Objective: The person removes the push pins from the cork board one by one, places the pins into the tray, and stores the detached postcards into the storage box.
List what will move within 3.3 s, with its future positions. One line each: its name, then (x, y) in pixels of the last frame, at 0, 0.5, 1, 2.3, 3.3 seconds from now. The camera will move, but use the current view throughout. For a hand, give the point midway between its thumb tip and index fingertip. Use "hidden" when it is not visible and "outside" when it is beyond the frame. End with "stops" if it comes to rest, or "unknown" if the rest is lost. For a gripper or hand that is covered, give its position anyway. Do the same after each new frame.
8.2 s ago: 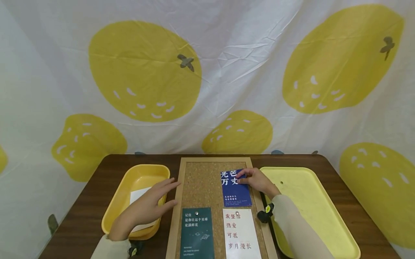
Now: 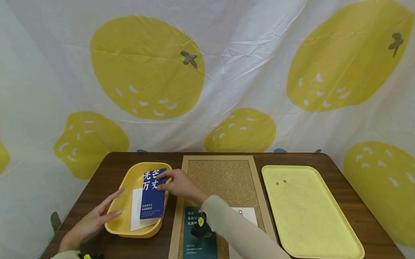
blue postcard with white characters: (153, 194) (152, 197) (150, 199) (145, 207) (145, 207)

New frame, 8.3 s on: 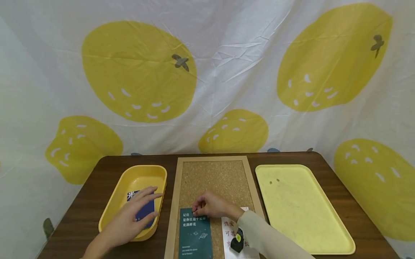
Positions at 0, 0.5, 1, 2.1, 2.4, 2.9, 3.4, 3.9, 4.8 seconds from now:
left hand: (167, 199) (191, 220) (200, 231) (203, 239) (203, 239) unknown

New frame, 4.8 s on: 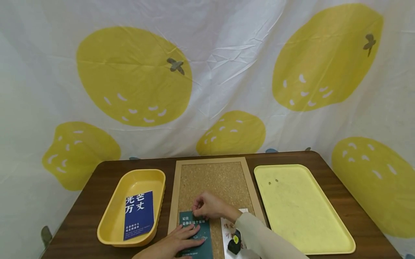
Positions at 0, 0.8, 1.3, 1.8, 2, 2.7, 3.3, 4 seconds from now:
right hand: (198, 209) (200, 203) (205, 196) (213, 192) (217, 191) (230, 188) (243, 185) (259, 183)

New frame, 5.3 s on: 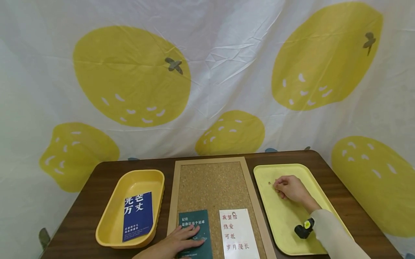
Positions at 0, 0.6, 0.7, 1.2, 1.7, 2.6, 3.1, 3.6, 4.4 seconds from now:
right hand: (273, 182) (273, 183) (273, 183) (272, 182) (273, 182) (267, 179) (258, 179) (248, 181) (232, 186)

